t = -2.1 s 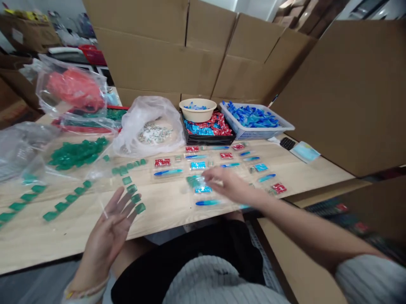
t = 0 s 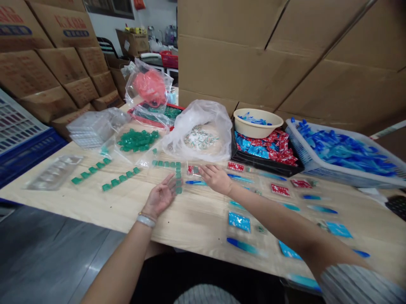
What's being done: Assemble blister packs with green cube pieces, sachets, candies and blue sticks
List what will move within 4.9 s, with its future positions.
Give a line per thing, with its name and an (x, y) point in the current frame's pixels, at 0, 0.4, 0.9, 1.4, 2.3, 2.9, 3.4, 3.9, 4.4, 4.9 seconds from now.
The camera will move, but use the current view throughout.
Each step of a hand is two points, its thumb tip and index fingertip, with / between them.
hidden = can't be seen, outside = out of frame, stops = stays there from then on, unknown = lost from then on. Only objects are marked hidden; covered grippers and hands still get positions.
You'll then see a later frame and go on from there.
clear blister tray with green cubes: (178, 177) (167, 180) (224, 187) (242, 173) stops
clear blister tray with green cubes: (166, 164) (166, 164) (166, 164) (166, 164) (165, 169) (162, 215) (244, 194) (240, 200) (246, 202) (246, 202)
clear blister tray with green cubes: (121, 178) (121, 178) (121, 178) (121, 178) (123, 200) (109, 205) (192, 185) (239, 231) (251, 240) (248, 244)
left hand: (169, 186)/(175, 173) (157, 189)/(162, 174) (209, 185)/(217, 179) (231, 165)/(230, 161) (132, 235)/(129, 210) (94, 234)/(107, 215) (189, 189)/(185, 179) (246, 217)/(240, 207) (248, 229)/(242, 209) (236, 237)/(236, 219)
right hand: (204, 177)/(197, 170) (194, 192)/(189, 178) (243, 179)/(243, 178) (259, 178)/(260, 177) (153, 195)/(154, 178) (168, 251)/(164, 234) (269, 195)/(268, 191) (261, 201)/(265, 193) (275, 241)/(280, 235) (268, 246)/(271, 236)

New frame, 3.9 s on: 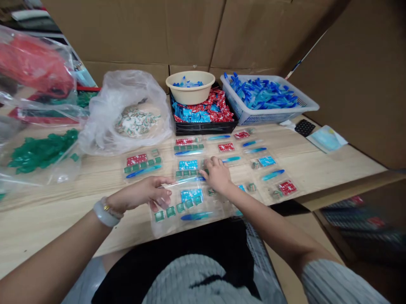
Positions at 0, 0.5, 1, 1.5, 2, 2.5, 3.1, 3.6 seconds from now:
clear blister tray with green cubes: (179, 207) (199, 205) (196, 211) (193, 209) (189, 207) stops
clear blister tray with green cubes: outside outside outside outside (75, 233) (246, 210) (246, 200) (256, 207)
left hand: (175, 194)/(177, 183) (190, 199)/(185, 183) (182, 212)/(181, 194) outside (10, 298)/(33, 270) (231, 203)/(228, 197) unknown
right hand: (202, 167)/(206, 158) (216, 197)/(222, 189) (211, 204)/(215, 194) (132, 226)/(131, 203) (90, 227)/(72, 221) (268, 207)/(267, 210) (270, 199)/(269, 195) (285, 204)/(280, 198)

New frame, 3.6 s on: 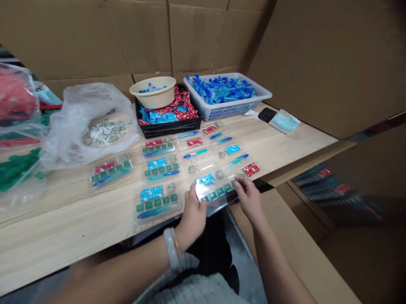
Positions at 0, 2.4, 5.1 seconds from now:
blister pack with red sachet: (194, 143) (208, 159) (185, 162)
right hand: (236, 183)/(234, 180) (210, 153)/(210, 150) (96, 168)/(105, 164)

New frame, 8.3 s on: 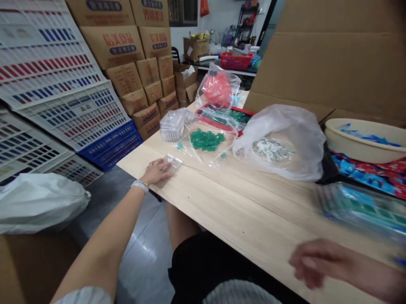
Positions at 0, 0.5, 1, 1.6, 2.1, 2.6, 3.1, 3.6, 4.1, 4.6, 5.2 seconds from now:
empty clear blister tray: hidden (165, 165) (165, 169) (163, 164) (244, 194) stops
empty clear blister tray: hidden hidden hidden hidden (171, 167) (171, 167) (172, 166) (222, 215) (216, 218) stops
empty clear blister tray: hidden hidden hidden hidden hidden hidden hidden (172, 162) (170, 164) (183, 154) (272, 205)
left hand: (170, 174)/(169, 163) (170, 173)/(172, 174) (171, 174)/(171, 172) (146, 152)/(146, 145) (170, 175)/(170, 159) (169, 175)/(170, 159) (168, 173)/(169, 158) (174, 175)/(174, 157) (172, 172)/(174, 158) (145, 146)/(147, 140) (169, 175)/(172, 161)
right hand: (297, 258)/(295, 265) (174, 167)/(174, 169) (177, 170)/(176, 168) (176, 165)/(175, 168) (177, 172)/(178, 171) (174, 170)/(176, 170) (173, 171)/(173, 174) (237, 216)/(233, 216) (175, 168)/(176, 170) (191, 158)/(189, 160) (195, 175)/(194, 174)

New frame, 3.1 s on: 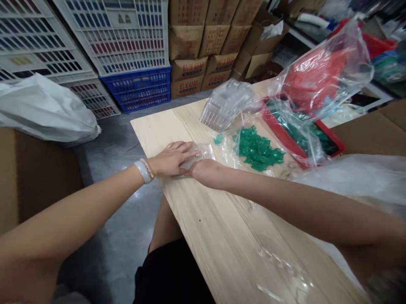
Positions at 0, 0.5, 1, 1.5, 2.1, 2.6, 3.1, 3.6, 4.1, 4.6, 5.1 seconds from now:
empty clear blister tray: (195, 159) (230, 265) (222, 265) stops
empty clear blister tray: hidden (202, 162) (197, 162) (229, 166) outside stops
empty clear blister tray: hidden hidden hidden (194, 166) (194, 166) (189, 163) (211, 245) (211, 206) (206, 198) stops
empty clear blister tray: hidden hidden hidden hidden hidden hidden (192, 181) (185, 159) (188, 155) (184, 156) (224, 120)
left hand: (190, 174)/(200, 152) (198, 184)/(207, 155) (194, 175)/(206, 155) (181, 127)/(186, 113) (189, 177)/(201, 158) (189, 176)/(201, 157) (190, 197)/(198, 164) (184, 174)/(187, 150) (182, 170)/(188, 150) (181, 171)/(187, 150) (179, 170)/(183, 158)
right hand: (195, 173)/(193, 174) outside (202, 172)/(200, 174) (246, 190)/(236, 186) (233, 213)/(229, 206) (197, 173)/(198, 176) (253, 253)/(247, 252) (233, 216)/(230, 213) (194, 168)/(194, 167) (189, 168)/(188, 170) (239, 154)/(232, 150)

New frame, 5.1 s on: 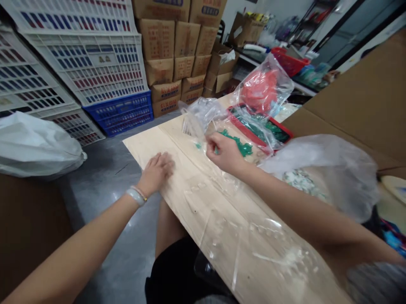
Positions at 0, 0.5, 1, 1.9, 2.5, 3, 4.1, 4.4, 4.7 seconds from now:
empty clear blister tray: (220, 245) (216, 242) (215, 238) (214, 231) (214, 231) (214, 231) hidden hidden hidden
empty clear blister tray: (197, 128) outside outside hidden hidden hidden hidden hidden hidden
empty clear blister tray: (166, 166) (168, 147) stops
green cube piece: hidden (248, 171) (248, 171) (248, 171) (248, 171) (256, 161) (298, 213) (282, 212) (288, 212)
green cube piece: hidden hidden hidden hidden (236, 152) hidden hidden (278, 208) hidden
left hand: (172, 172)/(174, 163) (225, 278)/(245, 252) (283, 257)/(286, 242) (248, 167)/(247, 169) (241, 153)/(242, 152) (252, 164)/(251, 160) (284, 207)/(287, 198) (280, 211)/(281, 204) (297, 214)/(291, 206)
right hand: (211, 149)/(206, 147) outside outside (256, 163)/(250, 164) (250, 168)/(249, 168) (257, 159)/(258, 159) (298, 216)/(296, 212) (287, 216)/(283, 211) (297, 216)/(291, 214)

